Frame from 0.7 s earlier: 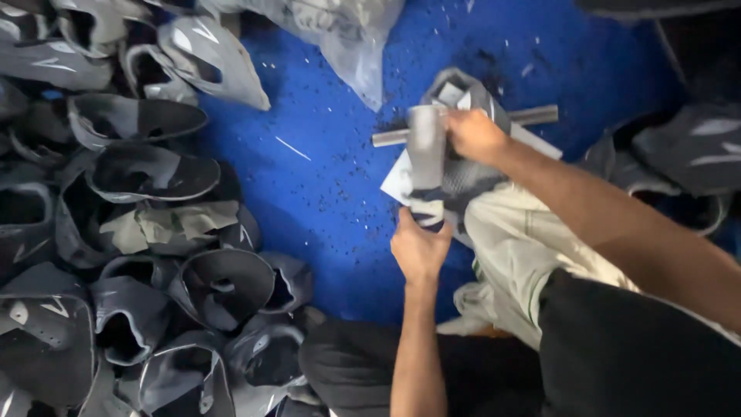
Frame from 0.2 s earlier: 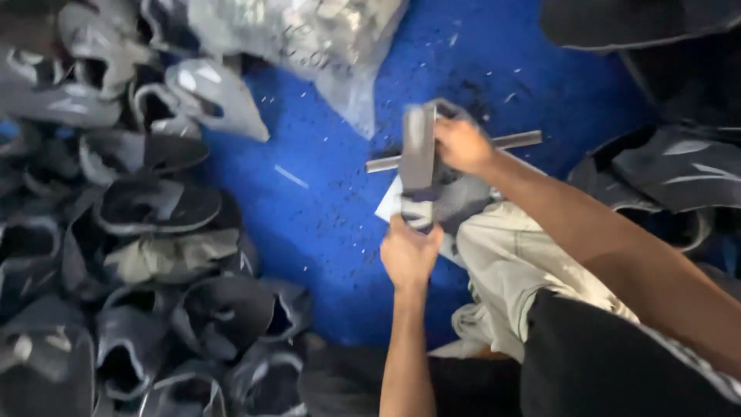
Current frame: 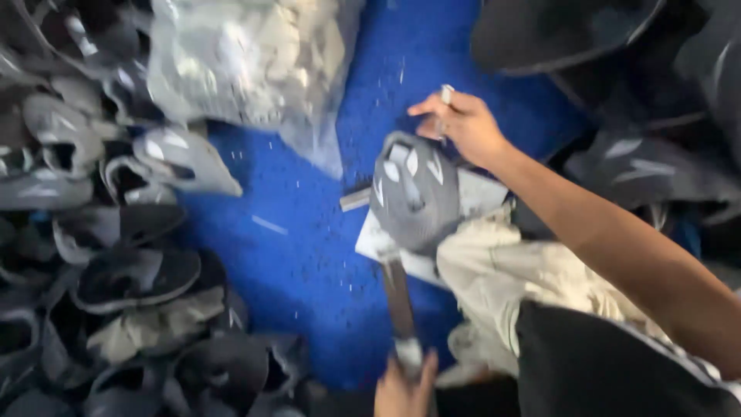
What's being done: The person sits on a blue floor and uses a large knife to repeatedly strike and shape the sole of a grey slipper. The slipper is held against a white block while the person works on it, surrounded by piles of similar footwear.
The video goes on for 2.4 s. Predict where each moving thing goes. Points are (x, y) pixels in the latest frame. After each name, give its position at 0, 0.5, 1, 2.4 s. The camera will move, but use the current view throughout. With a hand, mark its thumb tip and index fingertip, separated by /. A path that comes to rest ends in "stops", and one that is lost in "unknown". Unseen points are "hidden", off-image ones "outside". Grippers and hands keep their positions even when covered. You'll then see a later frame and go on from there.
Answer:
large knife with wrapped handle: (402, 319) (427, 345) (427, 345) (401, 317)
grey slipper with white markings: (415, 192) (390, 146) (396, 239) (415, 194)
small metal punch: (445, 110) (623, 27) hidden (423, 181)
left hand: (423, 355)/(393, 337) (358, 161)/(352, 147) (376, 243)/(367, 229) (443, 367)/(396, 335)
right hand: (436, 120)/(427, 118) (616, 50)/(603, 36) (428, 221)/(425, 169) (422, 189)/(417, 189)

